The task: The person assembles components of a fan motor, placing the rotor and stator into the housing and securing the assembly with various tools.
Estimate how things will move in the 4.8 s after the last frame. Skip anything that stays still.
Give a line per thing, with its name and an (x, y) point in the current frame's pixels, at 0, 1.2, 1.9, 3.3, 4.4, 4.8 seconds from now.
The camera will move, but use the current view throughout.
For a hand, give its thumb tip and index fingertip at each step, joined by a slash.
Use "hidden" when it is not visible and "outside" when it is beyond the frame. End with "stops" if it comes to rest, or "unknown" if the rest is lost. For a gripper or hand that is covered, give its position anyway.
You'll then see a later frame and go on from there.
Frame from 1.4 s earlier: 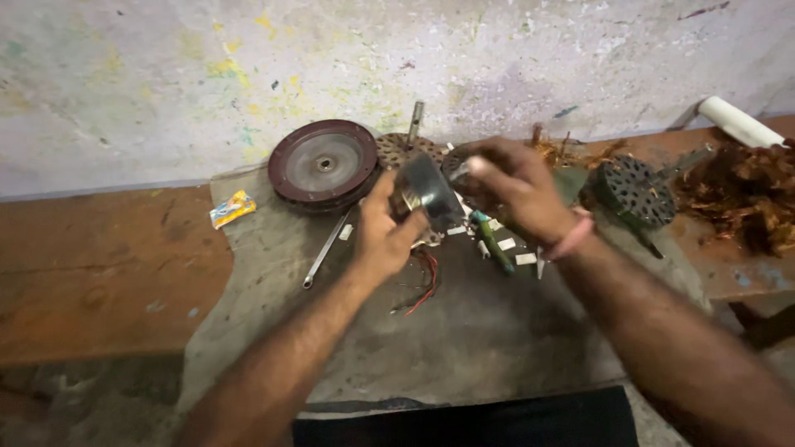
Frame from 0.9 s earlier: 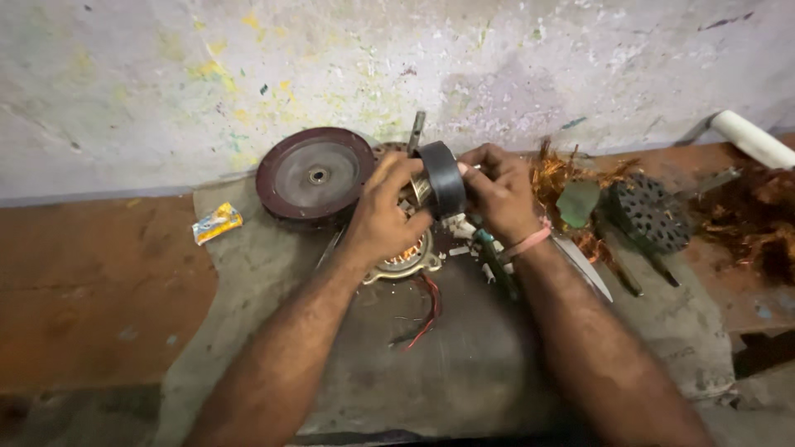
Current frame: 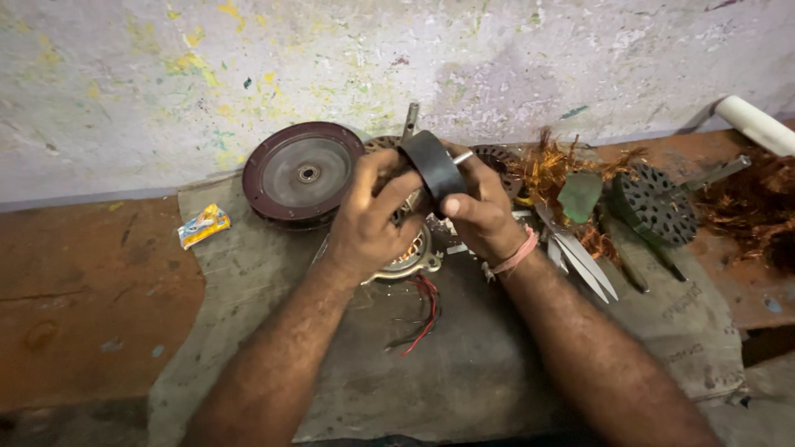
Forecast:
black motor end cover: (434, 171) (490, 174) (522, 246) (531, 238) stops
metal rotor with shaft: (410, 194) (360, 165) (389, 183) (423, 208) (397, 234) (395, 235)
left hand: (421, 210)/(420, 173) (381, 174)/(346, 147) (406, 205)/(376, 166) (371, 194)/(363, 212) (387, 202)/(394, 192) (384, 203)/(392, 193)
right hand: (452, 205)/(428, 146) (551, 159)/(472, 150) (530, 201)/(550, 184) (453, 172)/(444, 178) (400, 219)/(404, 211) (398, 220)/(401, 212)

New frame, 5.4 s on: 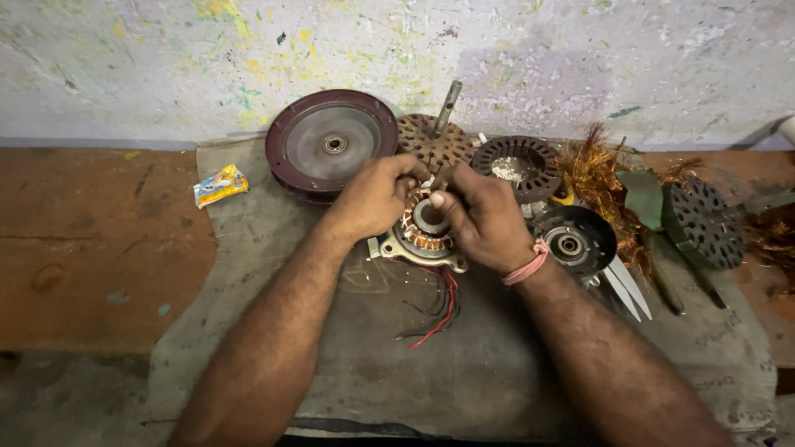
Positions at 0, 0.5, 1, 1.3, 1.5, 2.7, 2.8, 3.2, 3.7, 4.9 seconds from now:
metal rotor with shaft: (431, 217) (432, 217) (429, 217) (431, 218) (432, 220) (432, 221) (431, 220) (431, 220) (435, 218) (452, 230)
copper-wound stator in flanged housing with wires: (426, 228) (428, 228) (426, 228) (427, 228) (427, 230) (428, 230) (428, 231) (427, 232) (432, 229) (450, 240)
left hand: (407, 185)/(423, 175) (409, 181)/(423, 176) (412, 174)/(427, 168) (420, 170)/(435, 169) (420, 166)/(433, 166) (414, 159)/(427, 182) (415, 156)/(425, 183) (415, 160)/(422, 181) (417, 158)/(424, 183) (432, 167)/(434, 193)
right hand: (434, 194)/(441, 187) (437, 201)/(436, 189) (434, 201)/(433, 189) (437, 207)/(428, 193) (437, 205)/(432, 191) (440, 211)/(425, 195) (439, 210)/(425, 198) (434, 213)/(437, 196) (438, 210)/(437, 195) (458, 220)/(444, 208)

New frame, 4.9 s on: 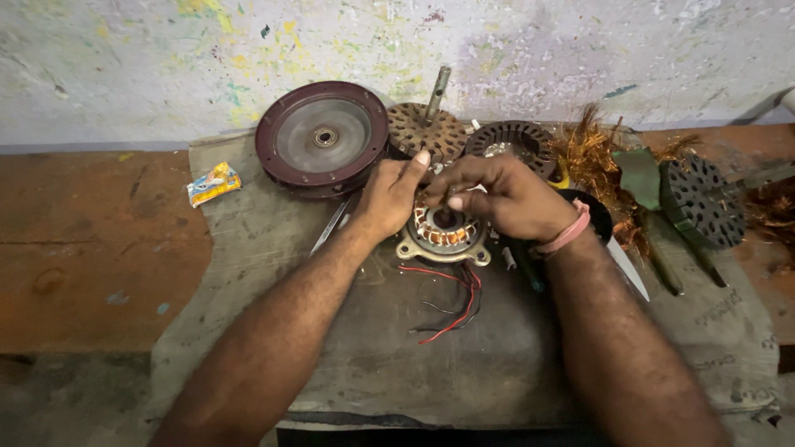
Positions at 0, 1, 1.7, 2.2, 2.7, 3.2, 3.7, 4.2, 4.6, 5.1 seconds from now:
black motor end cover: (588, 217) (588, 217) (588, 217) (535, 191) (450, 180) (449, 190) (450, 188) (450, 188) (449, 201) (442, 213)
left hand: (424, 157)/(428, 183) (423, 153)/(431, 178) (407, 146)/(425, 160) (413, 165)/(427, 148) (407, 176)/(429, 145) (415, 179)/(427, 165) (417, 174)/(431, 164) (415, 168)/(431, 162) (422, 176)/(437, 173) (428, 180)/(417, 191)
right hand: (450, 208)/(435, 197) (449, 207)/(437, 196) (592, 284)/(574, 254) (597, 230)/(598, 202) (502, 168)/(476, 135) (492, 184)/(474, 156) (488, 176)/(473, 160) (485, 176)/(473, 173) (475, 198)/(458, 163) (459, 234)/(448, 181)

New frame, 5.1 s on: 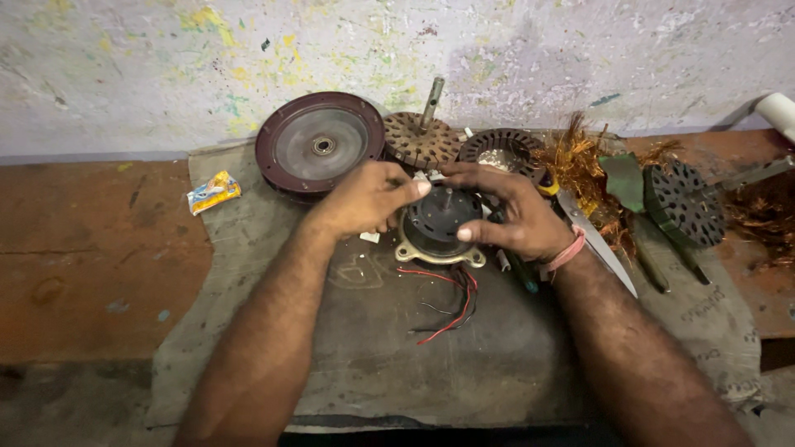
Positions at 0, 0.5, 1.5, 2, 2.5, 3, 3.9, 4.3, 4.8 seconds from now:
black motor end cover: (443, 217) (444, 223) (442, 254) (440, 253) (444, 258) (432, 238) (427, 211) (440, 190) (428, 192)
copper-wound stator in flanged housing with wires: (440, 241) (443, 246) (447, 260) (445, 258) (449, 264) (431, 257) (428, 238) (438, 203) (422, 201)
green-handled pliers: (522, 269) (522, 269) (522, 269) (522, 269) (522, 269) (517, 240) (587, 211) (538, 217) (513, 194)
left hand: (428, 185)/(417, 196) (431, 210)/(405, 225) (431, 265)/(414, 208) (428, 265)/(424, 228) (439, 274)/(443, 234) (427, 243)/(417, 211) (407, 209)/(416, 190) (431, 187)/(431, 164) (420, 191)/(414, 166)
right hand: (460, 237)/(448, 186) (474, 192)/(478, 180) (472, 264)/(444, 212) (471, 268)/(447, 223) (477, 267)/(451, 215) (513, 265)/(541, 235) (606, 218)/(575, 212) (538, 272)/(527, 217) (501, 235)/(533, 174)

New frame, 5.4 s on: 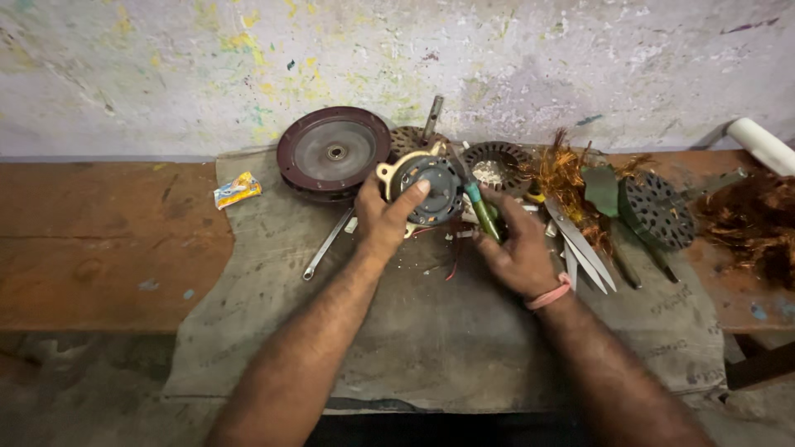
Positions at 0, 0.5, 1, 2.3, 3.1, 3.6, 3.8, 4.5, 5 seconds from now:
black motor end cover: (425, 190) (422, 191) (439, 207) (447, 209) stops
green-handled pliers: (477, 199) (480, 200) (541, 184) (546, 205) stops
left hand: (422, 185)/(407, 171) (420, 186)/(405, 172) (444, 208)/(413, 174) (437, 189)/(426, 172) (444, 196)/(427, 174) (444, 199)/(427, 175) (445, 199)/(426, 175) (444, 202)/(425, 179) (437, 200)/(424, 173)
right hand: (485, 226)/(497, 184) (485, 234)/(491, 193) (538, 209)/(551, 182) (460, 206)/(474, 216) (460, 211)/(472, 216) (460, 217)/(472, 218) (457, 217)/(472, 219) (457, 218)/(469, 219) (468, 216)/(478, 213)

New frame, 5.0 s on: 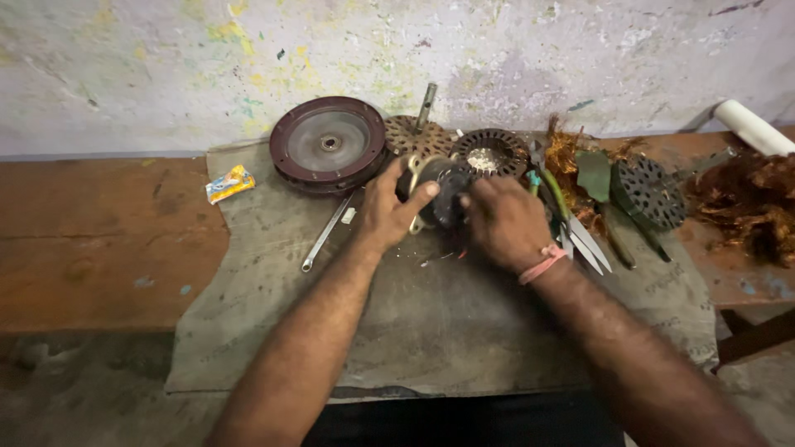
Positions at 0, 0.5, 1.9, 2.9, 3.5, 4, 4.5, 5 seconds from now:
black motor end cover: (447, 194) (457, 180) (436, 214) (445, 213) (444, 208) (443, 206) (442, 205) (418, 190)
metal rotor with shaft: hidden (476, 180) hidden hidden hidden (459, 217) (469, 217) hidden
copper-wound stator in flanged housing with wires: (425, 190) (427, 180) (419, 211) (422, 210) (424, 204) (423, 202) (420, 200) (413, 201)
green-handled pliers: (544, 185) (544, 185) (544, 185) (544, 185) (544, 185) (544, 185) (535, 181) (553, 164)
left hand: (436, 187)/(421, 160) (439, 183)/(417, 177) (423, 191)/(435, 173) (433, 208)/(435, 161) (449, 221)/(430, 170) (447, 221)/(429, 168) (457, 220)/(408, 168) (394, 181)/(410, 168)
right hand: (467, 202)/(477, 199) (451, 231)/(471, 140) (436, 256)/(444, 170) (473, 221)/(483, 200) (466, 204)/(480, 225) (465, 217)/(475, 223) (526, 201)/(551, 180) (549, 180)/(557, 175)

